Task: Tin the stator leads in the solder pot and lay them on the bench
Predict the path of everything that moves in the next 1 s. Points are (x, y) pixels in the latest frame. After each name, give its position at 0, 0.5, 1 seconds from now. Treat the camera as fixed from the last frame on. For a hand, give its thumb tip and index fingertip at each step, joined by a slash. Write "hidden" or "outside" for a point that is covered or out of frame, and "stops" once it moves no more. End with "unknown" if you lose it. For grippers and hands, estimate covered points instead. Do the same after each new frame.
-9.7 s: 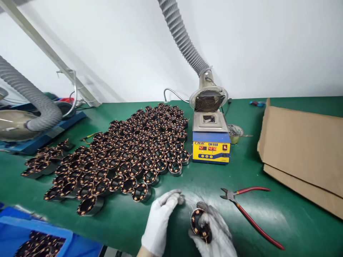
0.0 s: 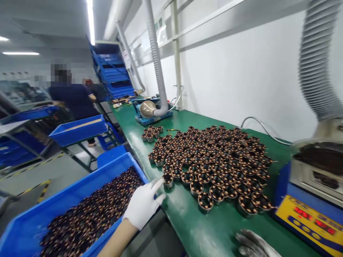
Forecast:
black stator with copper windings: (168, 181) (223, 251) outside
left hand: (161, 192)/(162, 180) outside/(218, 255) outside

